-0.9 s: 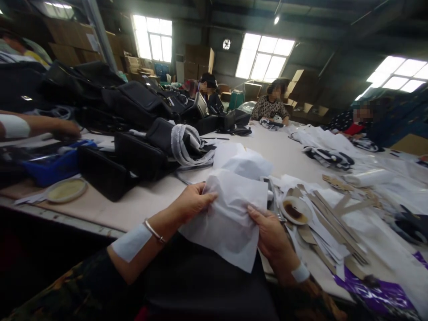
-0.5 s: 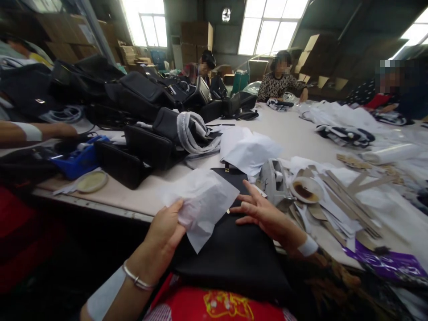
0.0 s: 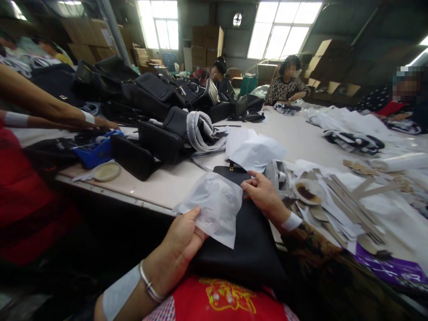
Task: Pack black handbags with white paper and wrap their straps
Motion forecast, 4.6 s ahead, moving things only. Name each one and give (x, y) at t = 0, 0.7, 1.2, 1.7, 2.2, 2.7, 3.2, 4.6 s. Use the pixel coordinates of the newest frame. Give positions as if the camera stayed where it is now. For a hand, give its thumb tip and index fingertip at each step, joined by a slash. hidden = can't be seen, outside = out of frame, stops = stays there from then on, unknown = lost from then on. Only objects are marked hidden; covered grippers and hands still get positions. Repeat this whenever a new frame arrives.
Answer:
white tissue paper sheet: (213, 207) (214, 200) (221, 200) (228, 204) (244, 213) (239, 206) (226, 205) (228, 201)
left hand: (202, 204)/(205, 197) (205, 201)/(212, 193) (210, 196)/(220, 189) (213, 198)/(214, 190) (234, 222)/(237, 222) (241, 213)/(241, 198) (240, 218)/(236, 194) (239, 206)/(239, 192)
right hand: (240, 184)/(247, 172) (242, 191)/(254, 177) (261, 187)/(249, 191) (263, 185)/(242, 184) (241, 192)/(239, 203) (245, 201)/(247, 188) (228, 206)/(229, 191) (226, 210)/(227, 195)

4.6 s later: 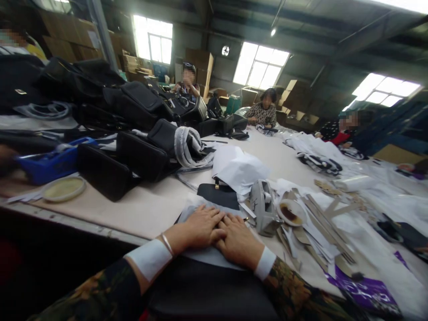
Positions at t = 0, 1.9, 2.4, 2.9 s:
bundle of white paper sheets: (239, 168) (244, 143) (249, 164) (246, 164)
left hand: (229, 234)/(228, 216) (222, 234)/(223, 209) stops
right hand: (215, 238)/(215, 219) (240, 139)/(240, 140) (253, 154)/(254, 156) (251, 154)/(255, 156)

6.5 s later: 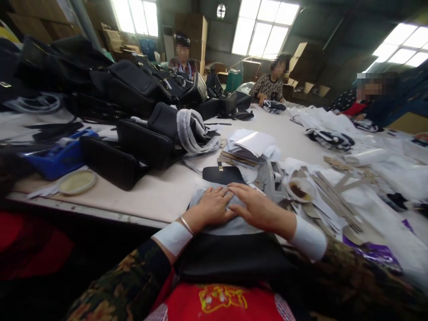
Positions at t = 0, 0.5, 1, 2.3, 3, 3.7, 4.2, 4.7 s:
white tissue paper sheet: (226, 214) (226, 214) (229, 205) (233, 209) stops
left hand: (238, 213)/(234, 194) (237, 218)/(238, 199) (245, 224)/(241, 200) (238, 230)/(236, 200) (227, 217)/(237, 197) (237, 225)/(236, 199) (238, 229)/(235, 201) (237, 231)/(233, 203)
right hand: (232, 203)/(227, 188) (232, 228)/(235, 199) (243, 186)/(244, 181) (230, 214)/(233, 194) (403, 277)/(387, 268) unknown

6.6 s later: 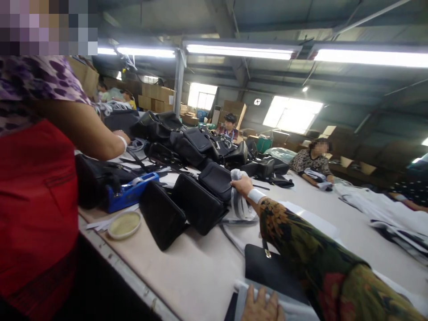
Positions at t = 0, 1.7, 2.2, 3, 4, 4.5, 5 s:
white tissue paper sheet: (274, 303) (274, 303) outside outside outside outside outside
black handbag with buckle flap: (274, 285) (274, 285) (274, 285) outside outside outside outside
left hand: (286, 320)/(290, 294) outside/(292, 310) outside/(290, 305) outside/(291, 306) outside outside/(244, 310) outside/(245, 312)
right hand: (228, 180)/(230, 178) (418, 291)/(403, 279) outside (284, 258)/(285, 252) outside outside outside

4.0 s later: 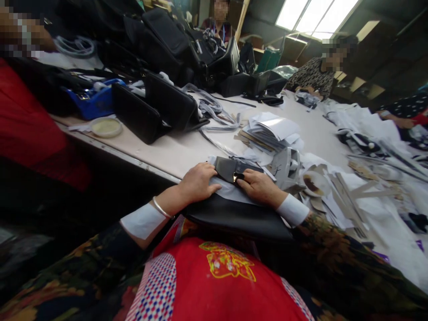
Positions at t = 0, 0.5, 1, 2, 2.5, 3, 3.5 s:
white tissue paper sheet: (229, 187) (231, 190) (229, 190) (231, 193) (231, 194) (224, 189) (221, 195)
left hand: (221, 189)/(220, 178) (222, 184)/(207, 169) (221, 184)/(208, 170) (219, 186)/(208, 171) (218, 186)/(208, 171) (218, 187)/(210, 171) (226, 183)/(218, 181)
right hand: (238, 181)/(239, 185) (240, 181)/(241, 188) (239, 184)/(241, 190) (237, 183)/(250, 187) (235, 186)/(248, 192) (236, 195)/(236, 192) (234, 213)/(239, 187)

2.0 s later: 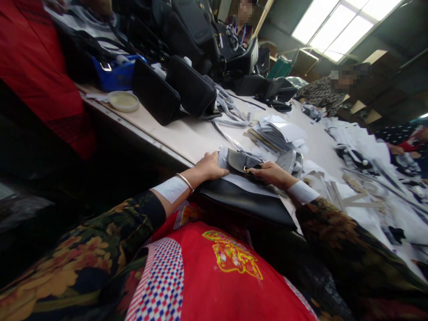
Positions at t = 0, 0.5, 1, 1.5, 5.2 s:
white tissue paper sheet: (239, 181) (239, 182) (233, 177) (231, 180) hidden
left hand: (229, 172)/(219, 158) (228, 173)/(219, 158) (228, 173)/(221, 158) (240, 168)/(229, 167) unknown
right hand: (248, 170)/(258, 177) (246, 174)/(256, 181) (245, 183)/(244, 181) (241, 198)/(249, 175) unknown

